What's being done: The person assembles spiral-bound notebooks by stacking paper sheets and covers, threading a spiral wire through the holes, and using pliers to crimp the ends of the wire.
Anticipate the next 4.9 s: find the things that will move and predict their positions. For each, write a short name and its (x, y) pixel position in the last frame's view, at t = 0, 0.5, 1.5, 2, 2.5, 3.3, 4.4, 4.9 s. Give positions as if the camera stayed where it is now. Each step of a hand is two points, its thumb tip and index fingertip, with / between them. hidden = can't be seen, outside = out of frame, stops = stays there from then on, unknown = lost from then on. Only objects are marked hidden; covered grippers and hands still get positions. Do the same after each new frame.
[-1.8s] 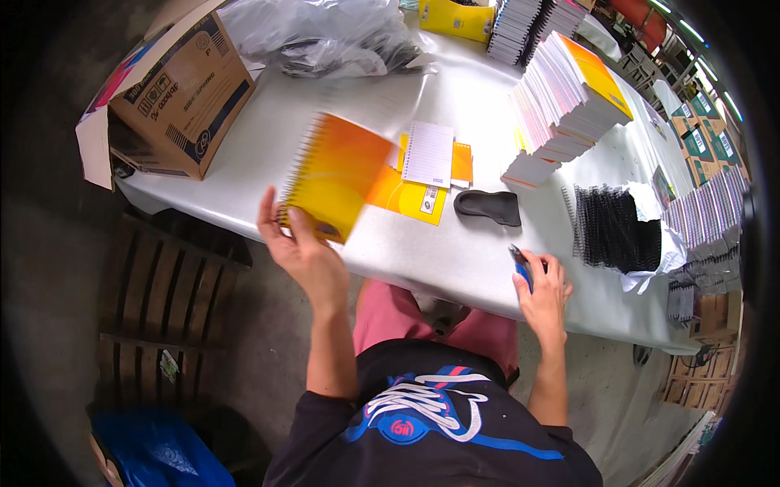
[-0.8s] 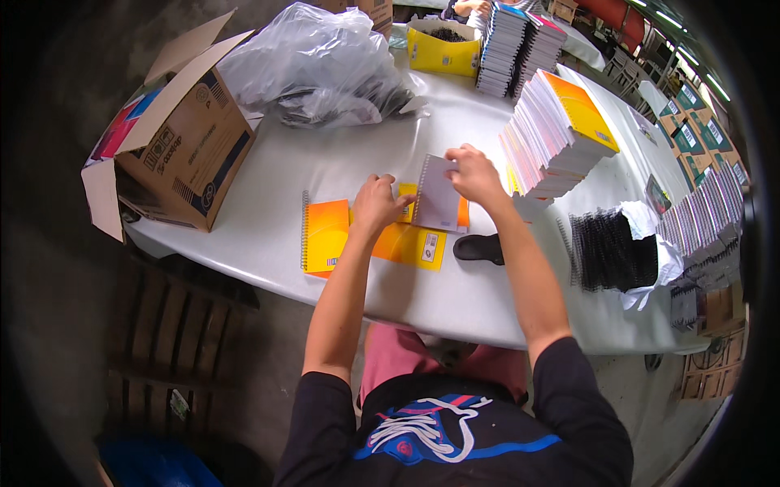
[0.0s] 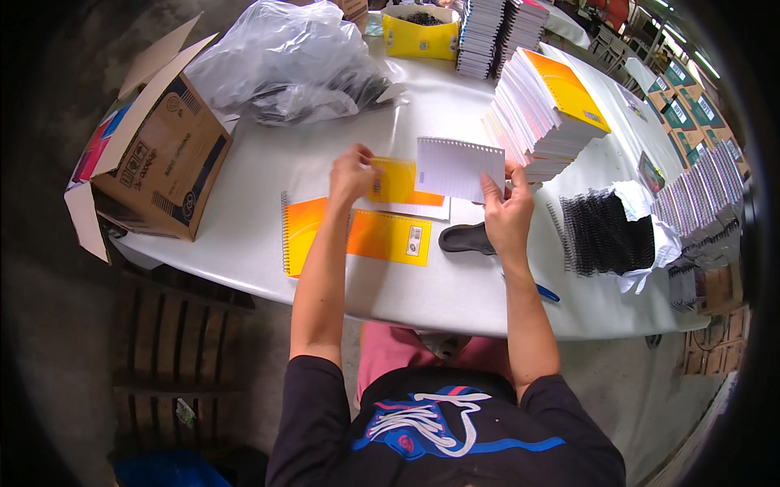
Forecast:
white punched paper sheets: (459, 169) (417, 182) hidden hidden hidden hidden hidden hidden
yellow-orange front cover with pages: (403, 185) (415, 203) (430, 279) (427, 285) (433, 290) (462, 298) (459, 280) (446, 293)
yellow-orange back cover with barcode: (389, 237) (389, 237) (389, 237) (382, 234) (461, 205) (457, 291) hidden hidden
left hand: (377, 168)/(361, 155) (386, 185)/(359, 164) (406, 278)/(390, 239) (434, 290)/(413, 269) (435, 290)/(397, 269) (445, 294)/(422, 256) (474, 285)/(476, 274) (492, 289)/(464, 285)
right hand: (481, 174)/(490, 166) (452, 182)/(470, 170) (451, 291)/(446, 271) (391, 251)/(386, 208) (452, 213)/(442, 204) (459, 307)/(470, 254) (547, 230)/(551, 211) (564, 225)/(565, 210)

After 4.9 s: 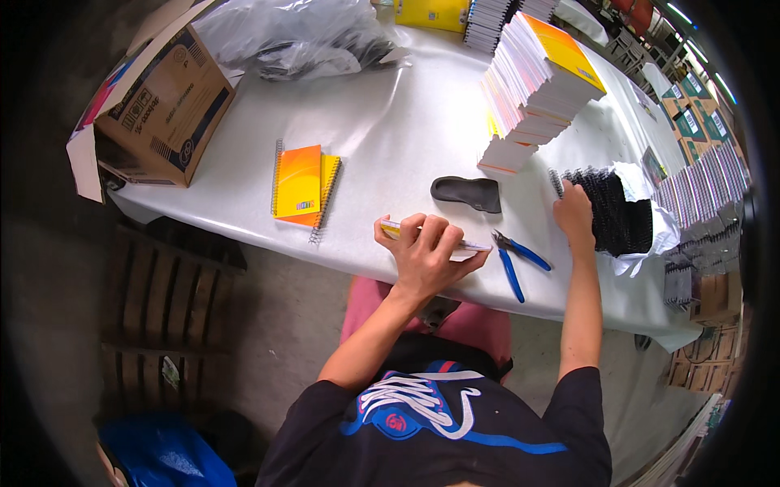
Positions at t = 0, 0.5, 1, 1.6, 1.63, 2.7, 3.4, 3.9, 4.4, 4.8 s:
yellow-orange front cover with pages: (433, 241) (433, 238) (435, 243) (436, 243) (436, 242) (428, 250) (418, 211) (379, 138) stops
yellow-orange notebook: (564, 51) (564, 51) (557, 39) (545, 28) (545, 27) hidden (561, 44) (561, 44) (567, 45) (605, 75)
black spiral wire coil: (557, 185) (572, 173) (633, 110) (587, 51) (585, 51) (497, 334) (575, 211) (619, 204) (617, 88) (611, 165)
left hand: (482, 248)/(453, 238) (476, 249)/(447, 239) (478, 248)/(447, 242) (479, 250)/(448, 243) (478, 250)/(448, 243) (468, 261)/(442, 249) (436, 197)/(415, 191) (393, 111)/(381, 93) (568, 63)/(518, 25) (546, 64)/(552, 49)
right hand: (563, 200)/(565, 186) (571, 190)/(576, 159) (545, 73)/(562, 50) (567, 52)/(572, 48) (565, 50)/(571, 45) (485, 338)/(492, 324) (570, 218)/(581, 195) (611, 205)/(614, 190) (576, 53)/(585, 67) (592, 139)/(610, 118)

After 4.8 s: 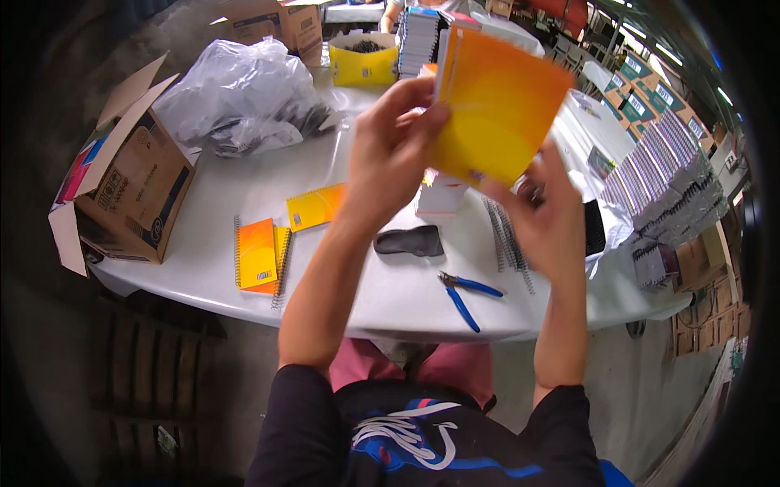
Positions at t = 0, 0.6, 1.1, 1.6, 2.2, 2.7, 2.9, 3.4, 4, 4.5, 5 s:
yellow-orange notebook: (497, 107) (371, 286) (371, 283) (369, 286) (369, 289) (369, 295) (374, 296) (379, 299) (387, 308) (391, 307) (358, 279)
black spiral wire coil: (526, 190) (459, 285) (449, 290) (449, 306) (446, 305) (436, 304) (443, 311) (426, 313) (420, 318) (403, 305) (369, 270)
black rubber shoe sole: (408, 241) (408, 241) (408, 241) (408, 241) (423, 280) (437, 298) (443, 284) (442, 291) (388, 289) (386, 280) (422, 243)
left hand: (444, 113)/(451, 95) (413, 294)/(382, 276) (413, 293)/(384, 278) (412, 300)/(379, 281) (411, 305)/(381, 288) (410, 313)/(376, 293) (407, 312)/(371, 290) (404, 311)/(367, 284) (400, 316)/(349, 280) (399, 305)/(353, 280) (350, 287)/(303, 266)
right hand: (500, 171)/(521, 144) (446, 291)/(440, 276) (432, 289)/(422, 284) (431, 287)/(417, 269) (442, 291)/(426, 278) (448, 288)/(429, 278) (448, 287)/(432, 273) (431, 293)/(414, 280) (405, 287)/(388, 280) (407, 272)/(393, 260) (458, 312)/(467, 285)

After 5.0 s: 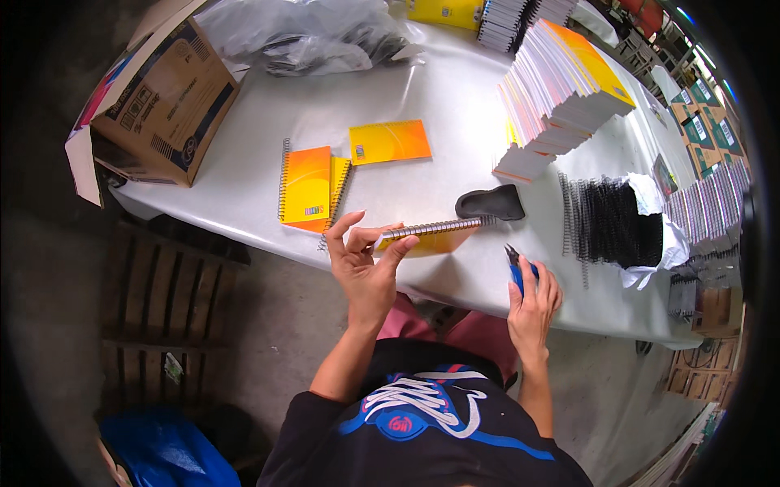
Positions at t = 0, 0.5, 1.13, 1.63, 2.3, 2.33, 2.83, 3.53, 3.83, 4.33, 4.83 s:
blue-handled pliers: (519, 269) (463, 283) (439, 302) (516, 276) stops
yellow-orange spiral notebook: (329, 196) (329, 196) (329, 196) (329, 196) (331, 236) (332, 240) hidden hidden hidden hidden hidden
yellow-orange notebook: (429, 236) (434, 243) (408, 228) (378, 229) (330, 200) (332, 204) (340, 236) (347, 237) (343, 239) (325, 224) (325, 226)
black spiral wire coil: (439, 226) (444, 239) (427, 222) (377, 206) (349, 212) (351, 216) (365, 244) (369, 250) (367, 252) (348, 249) (349, 236)
unbound yellow-orange notebook: (592, 63) (592, 63) (592, 63) (592, 63) (592, 63) (592, 63) (592, 63) (592, 63) (592, 63) (592, 63) (574, 55)
left hand: (413, 241)/(363, 210) (422, 252)/(368, 227) (415, 250)/(356, 244) (322, 233)/(309, 216) (305, 217)/(294, 190) (307, 222)/(297, 194) (318, 246)/(306, 215) (339, 281)/(312, 241) (340, 280)/(316, 248) (322, 268)/(300, 240) (296, 244)/(270, 226)
right hand: (510, 285)/(524, 258) (449, 305)/(452, 264) (464, 306)/(440, 284) (425, 233)/(455, 168) (343, 204)/(369, 156) (347, 210)/(371, 161) (356, 230)/(373, 181) (361, 224)/(365, 192) (356, 228)/(359, 193) (333, 213)/(336, 178) (584, 59)/(596, 69)

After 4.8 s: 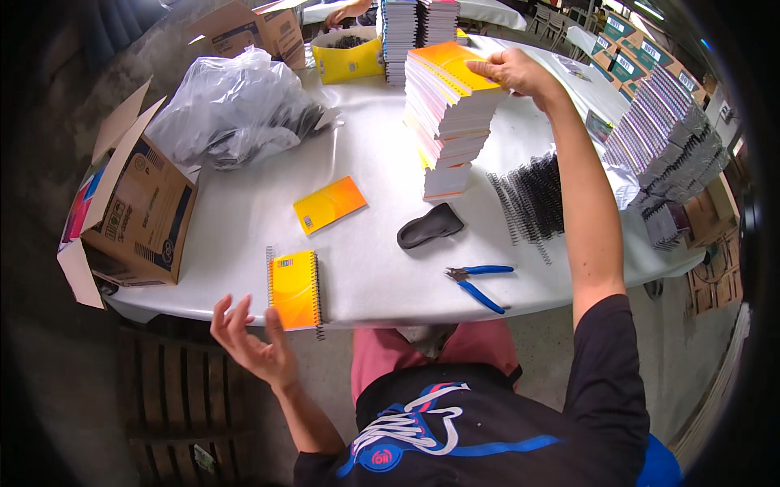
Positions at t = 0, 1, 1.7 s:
unbound yellow-orange notebook: (457, 66) (404, 278) (402, 278)
black spiral wire coil: hidden (513, 191) (466, 226)
left hand: (269, 307)/(245, 296) (446, 292)/(422, 271) (447, 281)/(416, 273)
right hand: (464, 65)/(485, 67) (525, 191)/(521, 171) (462, 267)/(456, 260)

